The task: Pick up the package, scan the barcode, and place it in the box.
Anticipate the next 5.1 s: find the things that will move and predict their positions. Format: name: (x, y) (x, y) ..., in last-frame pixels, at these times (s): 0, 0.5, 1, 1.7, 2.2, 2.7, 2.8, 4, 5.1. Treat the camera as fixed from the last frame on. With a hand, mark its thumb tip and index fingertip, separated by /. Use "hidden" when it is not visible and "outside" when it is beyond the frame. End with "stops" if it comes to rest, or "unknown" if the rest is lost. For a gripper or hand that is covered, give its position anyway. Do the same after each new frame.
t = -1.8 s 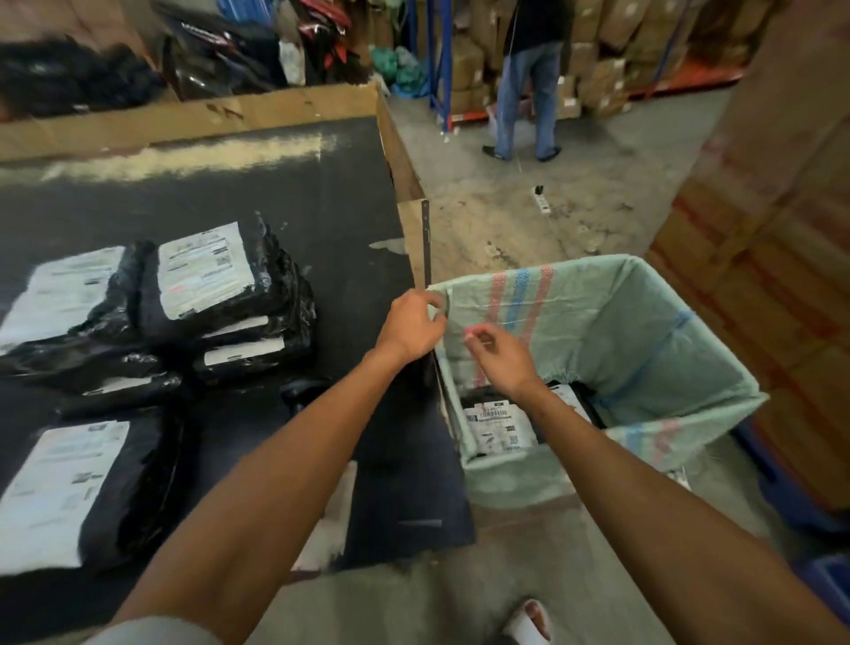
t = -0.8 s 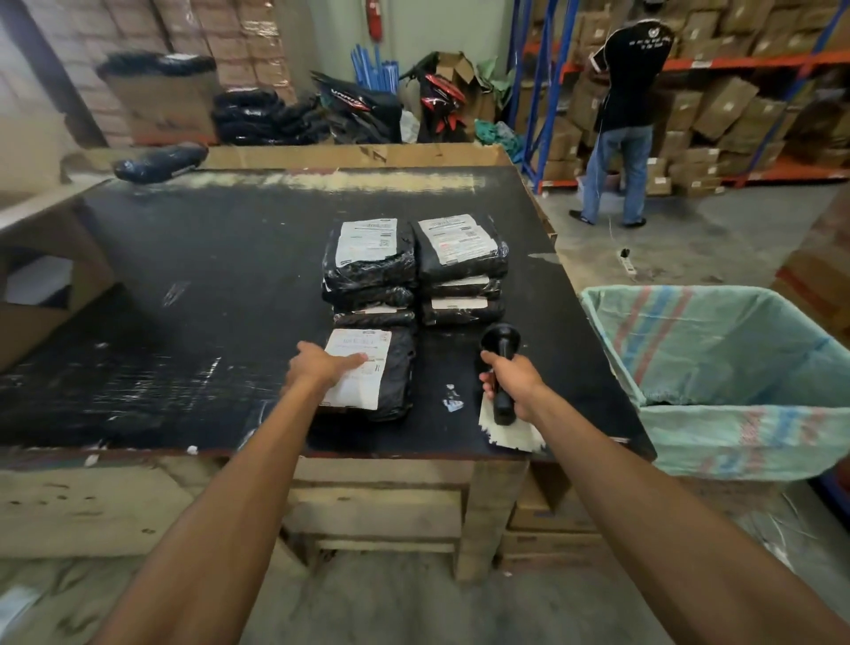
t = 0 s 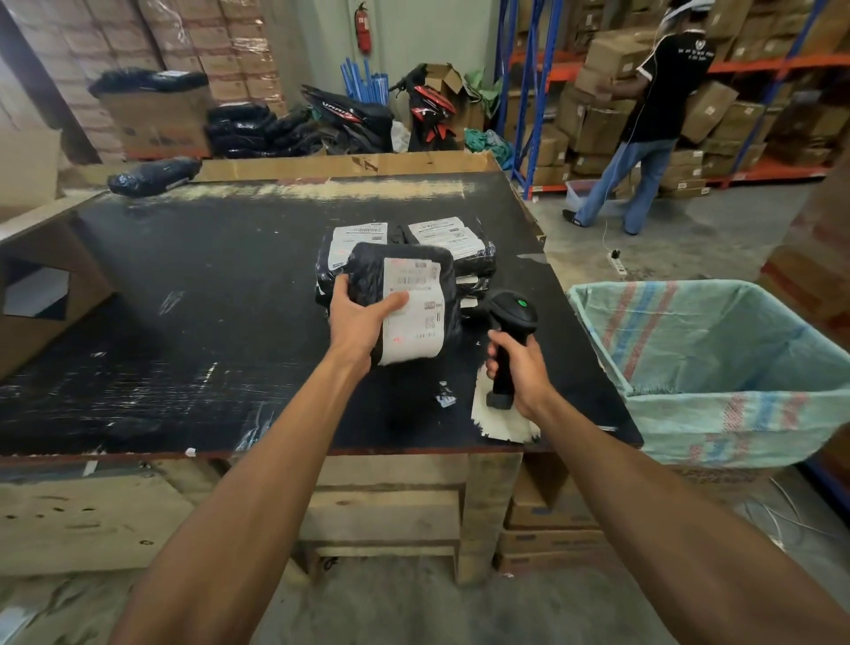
black handheld barcode scanner: (507, 339) (485, 340) (486, 331) (513, 374) (494, 343) (494, 343) (494, 343) hidden (533, 340)
black package with white label: (404, 303) (415, 268) (416, 257) (471, 288) (606, 301) (680, 379) (685, 393) (661, 399) (661, 399)
black package with white label: (450, 242) (450, 242) (450, 242) (450, 242) (450, 242) (450, 242) (450, 242) (450, 242) (461, 256)
left hand: (407, 299)/(376, 278) (422, 271)/(386, 254) (426, 263)/(384, 246) (457, 266)/(428, 262) (606, 276)/(572, 267) (587, 292)/(566, 278) (588, 292)/(568, 279) (595, 280)/(587, 280) (460, 255)/(450, 274)
right hand: (486, 336)/(491, 334) (467, 351)/(469, 358) (468, 342)/(476, 360) (495, 344)/(491, 348) (649, 291)/(604, 305) (674, 352)/(697, 360) (670, 369)/(700, 369) (616, 318)/(609, 318) (516, 329)/(520, 335)

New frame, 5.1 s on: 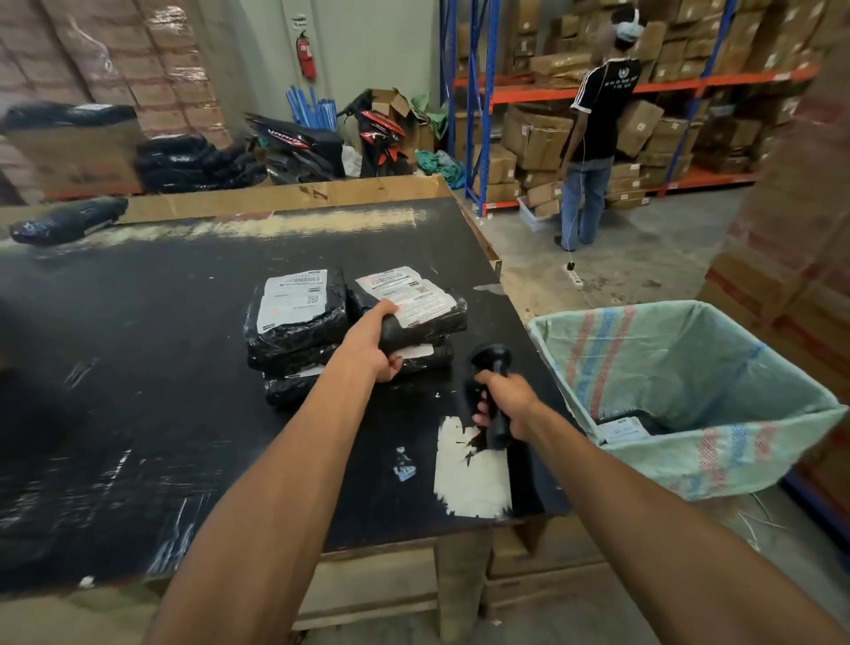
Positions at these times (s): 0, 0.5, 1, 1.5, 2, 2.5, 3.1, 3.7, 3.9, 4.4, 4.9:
black handheld barcode scanner: (494, 388) (485, 344) (488, 353) (495, 348) (490, 344) (494, 343) (483, 404) (472, 383) stops
black package with white label: (408, 305) (406, 316) (409, 290) (412, 289) (414, 288) (408, 286) (427, 305) (570, 332) (597, 342) (574, 417) (570, 442)
left hand: (406, 306)/(397, 326) (417, 338)/(392, 327) (419, 329)/(372, 307) (420, 328)/(383, 302) (422, 322)/(386, 297) (397, 292)/(360, 301) (393, 291)/(396, 298) (548, 298)/(542, 321) (561, 294)/(546, 319) (540, 326)/(535, 312) (541, 327)/(535, 312)
right hand: (475, 379)/(480, 386) (466, 354)/(471, 355) (473, 372)/(472, 374) (479, 367)/(478, 369) (474, 365)/(475, 369) (473, 359)/(480, 366) (469, 407)/(472, 406) (616, 312)/(572, 327) (615, 332)/(597, 341) (579, 401)/(580, 407) (577, 414)/(586, 417)

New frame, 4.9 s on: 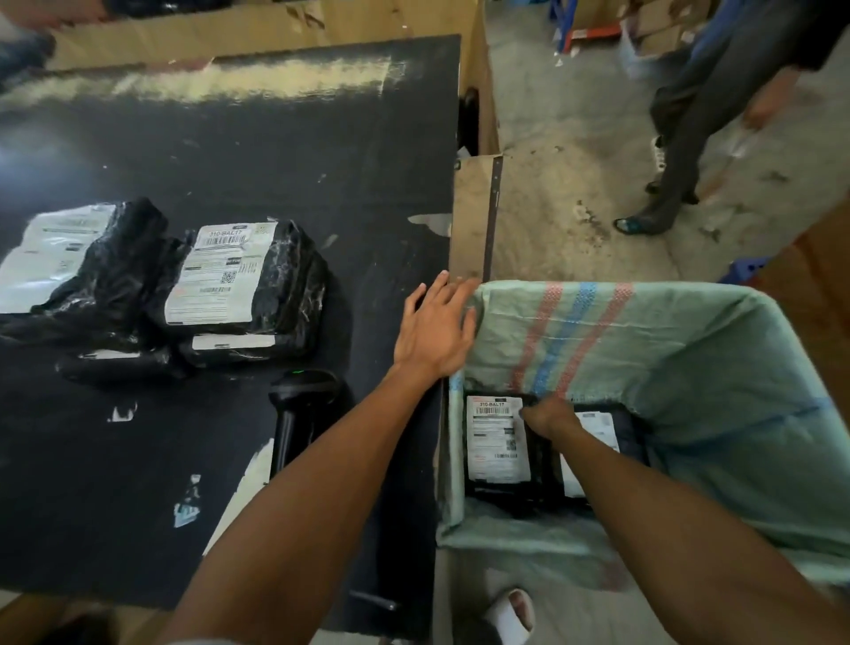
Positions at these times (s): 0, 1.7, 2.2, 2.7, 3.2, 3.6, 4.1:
black handheld barcode scanner: (300, 415) (331, 414) (366, 386) (289, 378) (237, 386) (333, 408) (317, 422)
black package with white label: (232, 277) (250, 268) (238, 273) (235, 257) (211, 236) (195, 258) (250, 302)
left hand: (469, 308)/(473, 279) (172, 381)/(226, 334) (220, 287)/(215, 294) (220, 333)/(200, 280) (185, 322)/(167, 267) (156, 318)/(155, 279) (185, 349)/(195, 313)
right hand: (520, 411)/(538, 410) (303, 401)/(338, 408) (342, 366)/(357, 375) (260, 381)/(270, 386) (212, 399)/(219, 403) (299, 411)/(334, 390) (337, 382)/(343, 408)

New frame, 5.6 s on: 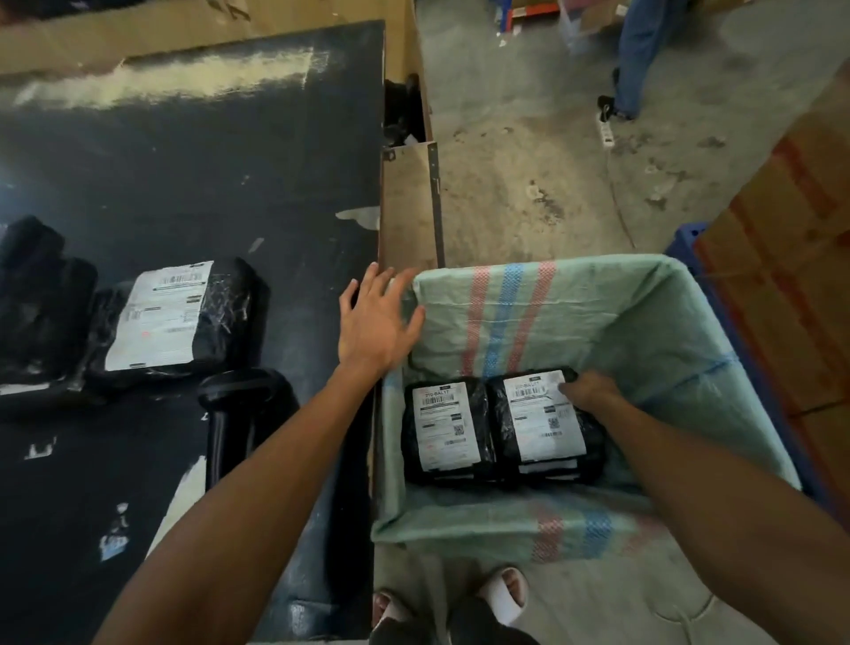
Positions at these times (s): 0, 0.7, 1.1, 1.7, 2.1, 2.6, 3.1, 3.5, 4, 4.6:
black handheld barcode scanner: (235, 419) (235, 419) (255, 431) (282, 409) (283, 393) (204, 395) (263, 389) (213, 441) stops
black package with white label: (173, 319) (173, 319) (196, 309) (195, 304) (200, 319) (146, 297) (115, 298) (92, 355) (316, 346) (495, 392)
left hand: (420, 304)/(409, 270) (291, 281)/(306, 285) (126, 353)/(142, 364) (113, 328)/(144, 354) (156, 333)/(176, 332) (127, 346)/(102, 324) (79, 336)/(103, 310) (50, 358)/(90, 341) (266, 348)/(281, 341) (398, 315)/(390, 278)
right hand: (560, 382)/(577, 388) (341, 332)/(342, 322) (179, 387)/(260, 372) (238, 402)/(274, 407) (247, 379)/(259, 384) (177, 419)/(181, 424) (218, 404)/(253, 388) (167, 442)/(187, 428) (449, 350)/(391, 344) (507, 370)/(504, 375)

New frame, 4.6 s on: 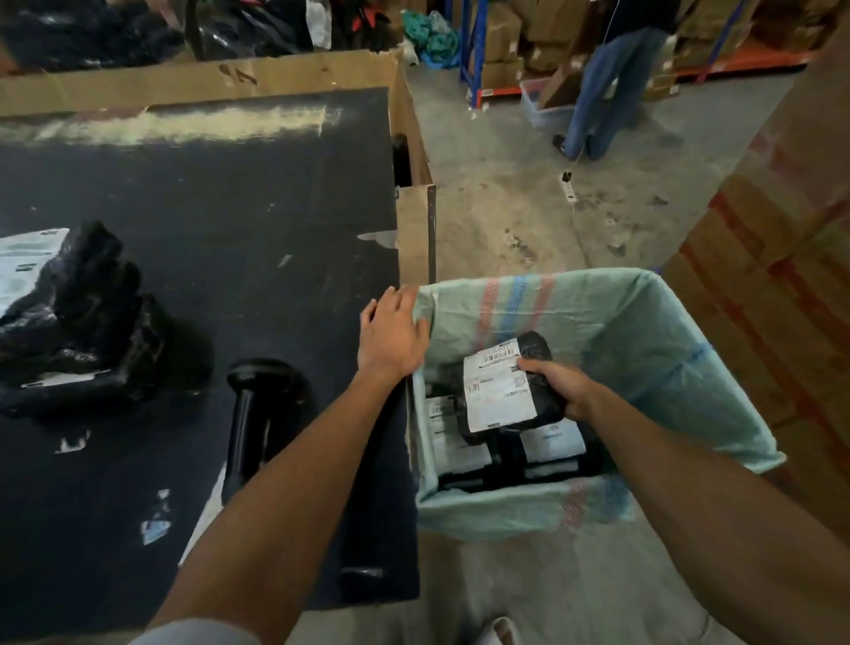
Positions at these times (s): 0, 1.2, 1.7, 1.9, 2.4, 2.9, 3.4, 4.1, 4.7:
black handheld barcode scanner: (256, 415) (256, 415) (271, 422) (267, 419) (245, 406) (97, 382) (128, 426) (252, 445) (246, 447)
black package with white label: (506, 388) (464, 427) stops
black package with white label: (53, 286) (53, 286) (53, 286) (45, 280) (54, 294) (32, 326) (50, 331) (101, 341) (386, 331)
left hand: (421, 317)/(412, 286) (393, 313)/(393, 287) (79, 299)/(110, 286) outside outside outside/(5, 337) (2, 383)/outside (17, 355)/(50, 330) (343, 318)/(351, 308)
right hand: (515, 368)/(510, 377) (424, 345)/(425, 341) (230, 403)/(285, 424) (235, 402)/(249, 430) (211, 411)/(221, 406) (52, 406)/(73, 404) (67, 457)/(111, 463) (213, 456)/(227, 445) (456, 319)/(393, 327)

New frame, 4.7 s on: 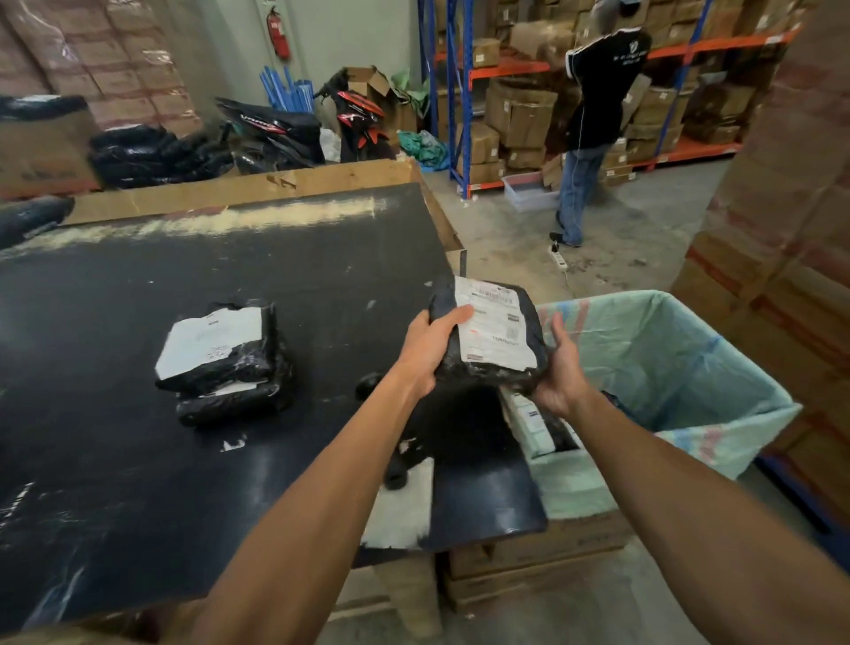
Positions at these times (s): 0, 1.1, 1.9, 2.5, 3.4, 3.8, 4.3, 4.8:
black handheld barcode scanner: (389, 439) (389, 439) (389, 439) (385, 419) (327, 371) (360, 361) (395, 410) (403, 433)
black package with white label: (489, 330) (590, 410) (596, 404) stops
black package with white label: (216, 346) (216, 346) (216, 346) (239, 343) (272, 326) (293, 299) (338, 313) (484, 334)
left hand: (470, 313)/(462, 315) (500, 341)/(483, 319) (419, 309)/(422, 310) (223, 343)/(171, 371) (267, 364)/(247, 344) (288, 341)/(260, 320) (306, 317)/(311, 313) (457, 319)/(461, 320)
right hand: (542, 315)/(493, 327) (597, 390)/(612, 398) (463, 352)/(464, 361) (363, 397)/(376, 425) (319, 383)/(331, 387) (351, 378)/(362, 381) (385, 411)/(394, 401) (530, 325)/(485, 336)

